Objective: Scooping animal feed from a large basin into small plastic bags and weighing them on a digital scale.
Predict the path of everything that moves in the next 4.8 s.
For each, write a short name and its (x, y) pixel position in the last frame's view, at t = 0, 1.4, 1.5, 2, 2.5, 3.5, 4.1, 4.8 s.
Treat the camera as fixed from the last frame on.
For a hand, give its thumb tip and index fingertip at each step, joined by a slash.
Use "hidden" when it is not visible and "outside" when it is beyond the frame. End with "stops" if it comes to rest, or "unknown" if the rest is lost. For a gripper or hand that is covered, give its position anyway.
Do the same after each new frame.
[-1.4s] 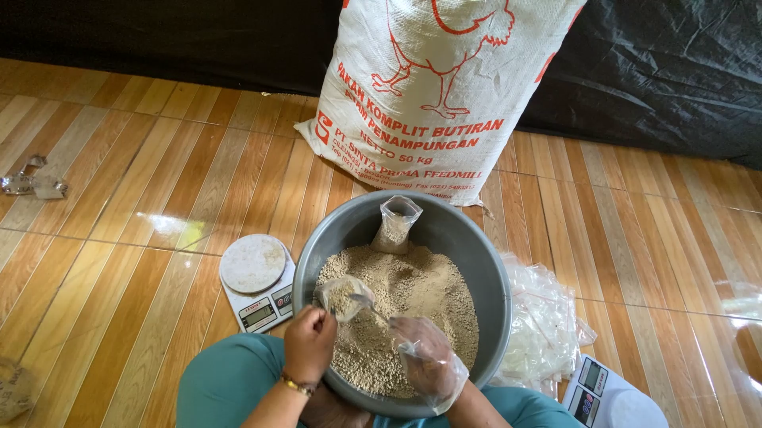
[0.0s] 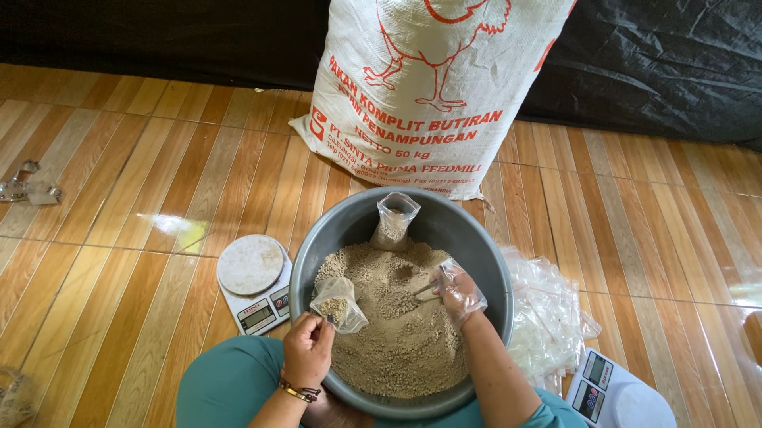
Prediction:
metal spoon: (423, 291) (374, 291) (374, 296) (420, 307) (412, 332) (417, 292) (427, 306) (425, 311)
left hand: (330, 324)/(331, 329) (334, 324)/(332, 335) (333, 323)/(332, 333) (335, 329)/(331, 327) (346, 352)/(337, 334) (351, 348)/(356, 335) (350, 345)/(353, 336) (320, 326)/(317, 328)
right hand: (436, 273)/(432, 281) (406, 290)/(395, 290) (398, 308)/(396, 311) (470, 310)/(450, 313) (422, 324)/(416, 327) (425, 297)/(422, 310) (455, 290)/(447, 293) (462, 295)/(457, 294)

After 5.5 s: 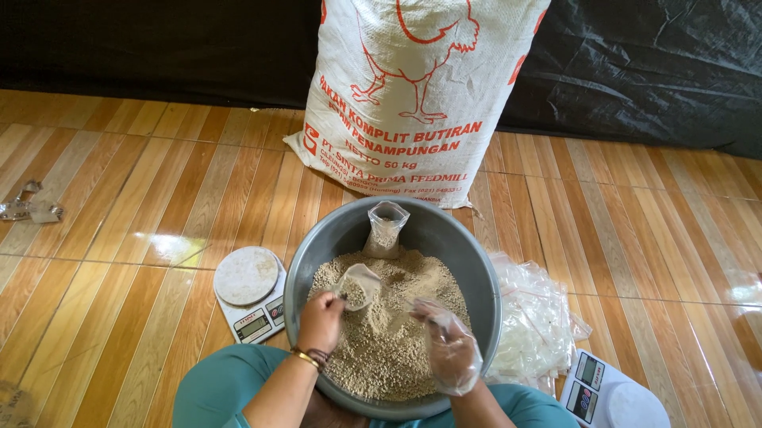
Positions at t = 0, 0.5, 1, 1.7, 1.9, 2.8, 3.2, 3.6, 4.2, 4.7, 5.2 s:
small clear plastic bag of feed: (358, 289) (334, 279) (238, 245) (240, 263) (244, 260) (238, 268) (235, 266) (246, 273) (241, 274) (234, 270) (232, 269)
metal spoon: (402, 301) (427, 285) (419, 290) (409, 296) (410, 298) (402, 302) (401, 303) (401, 303) (395, 303) stops
left hand: (342, 301)/(345, 304) (305, 272)/(308, 275) (198, 255)/(207, 245) (223, 268)/(225, 270) (213, 266)/(219, 266) (213, 271)/(212, 271) (208, 265)/(207, 267) (216, 277)/(218, 278) (211, 283)/(211, 280) (200, 274)/(196, 272) (207, 275)/(203, 272)
right hand: (420, 320)/(415, 318) (465, 306)/(457, 300) (455, 306)/(449, 296) (435, 307)/(430, 300) (432, 309)/(426, 301) (419, 313)/(419, 302) (416, 314)/(414, 304) (417, 314)/(414, 305) (413, 314)/(405, 307) stops

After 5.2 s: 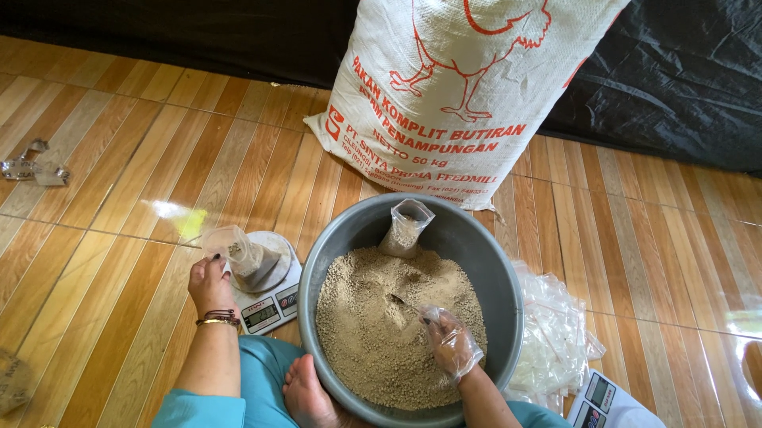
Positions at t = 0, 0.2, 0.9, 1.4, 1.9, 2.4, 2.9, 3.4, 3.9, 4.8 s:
left hand: (218, 261)/(214, 257) (219, 263)/(215, 259) (244, 260)/(238, 258) (255, 262)/(244, 258) (240, 261)/(236, 259) (220, 260)/(219, 264) (228, 264)/(218, 263) (239, 255)/(225, 245) (217, 250)/(226, 245) (220, 250)/(222, 247)

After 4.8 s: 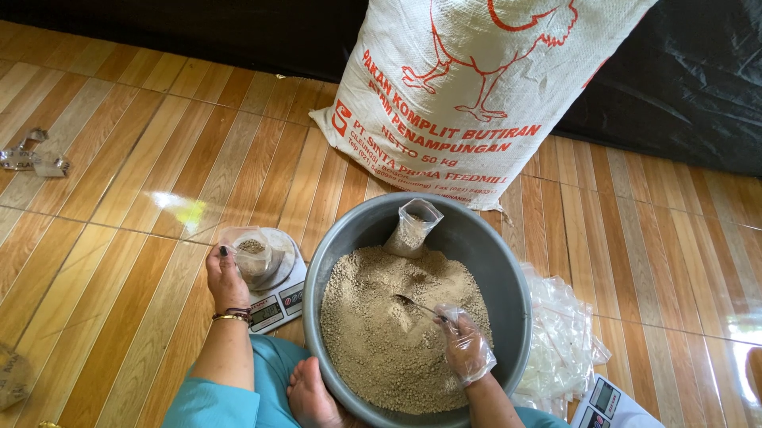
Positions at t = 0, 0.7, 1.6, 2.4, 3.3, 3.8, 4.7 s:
metal spoon: (419, 307) (426, 314) (428, 331) (406, 286) (382, 266) (302, 215) (295, 230)
left hand: (223, 249)/(224, 245) (218, 248)/(225, 244) (219, 248)/(227, 246) (211, 246)/(221, 241) (217, 243)/(234, 238) (222, 246)/(241, 235) (213, 238)/(235, 227)
right hand: (437, 321)/(436, 313) (456, 315)/(451, 306) (444, 328)/(440, 322) (433, 264)/(423, 271) (419, 240)/(417, 242) (342, 186)/(337, 192) (345, 210)/(330, 217)

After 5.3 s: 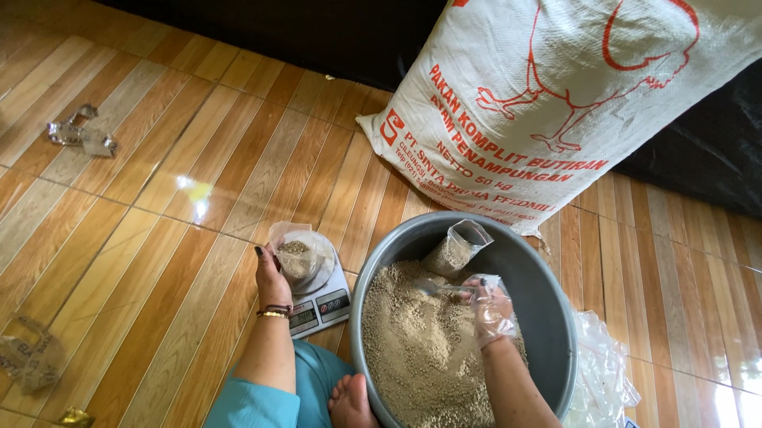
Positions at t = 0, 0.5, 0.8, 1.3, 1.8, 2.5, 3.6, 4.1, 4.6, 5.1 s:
metal spoon: (444, 289) (439, 307) (435, 295) (374, 241) (322, 241) (450, 336) (422, 300) (428, 323) (430, 300) (323, 238)
right hand: (483, 278)/(473, 281) (478, 287)/(471, 294) (483, 279)/(476, 283) (432, 220)/(424, 222) (339, 248)/(336, 248) (462, 316)/(456, 322) (482, 296)/(468, 295) (483, 321)/(471, 318) (488, 298)/(476, 299) (353, 225)/(341, 231)

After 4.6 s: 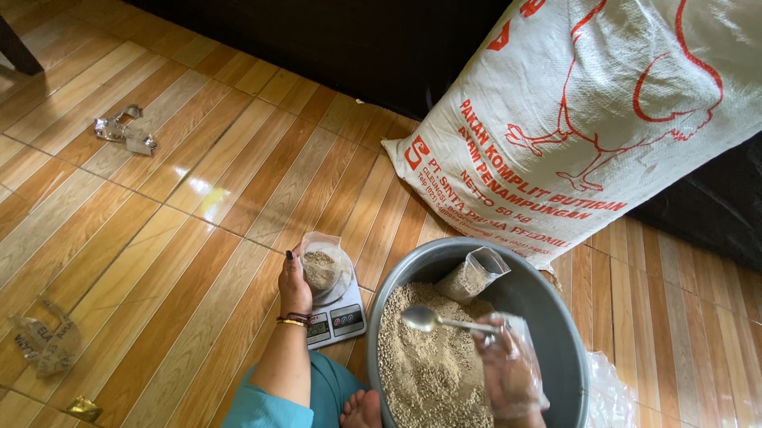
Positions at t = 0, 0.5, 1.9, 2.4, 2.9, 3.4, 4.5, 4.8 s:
small clear plastic bag of feed: (323, 265) (323, 266) (323, 264) (322, 264) (321, 262) (323, 264) (359, 268) (418, 270)
metal spoon: (446, 321) (346, 250) (359, 251) (359, 250) (385, 252) (361, 249) (511, 378) (527, 374)
left hand: (287, 256)/(309, 244) (293, 252)/(309, 240) (293, 253)/(311, 241) (292, 254)/(309, 240) (293, 254)/(308, 240) (298, 253)/(309, 243) (337, 255)/(338, 252) (392, 249)/(393, 248)
right hand: (507, 324)/(494, 324) (378, 239)/(364, 244) (405, 244)/(396, 247) (409, 244)/(400, 246) (437, 258)/(428, 255) (392, 263)/(385, 259) (566, 423)/(546, 395) (576, 411)/(557, 388)

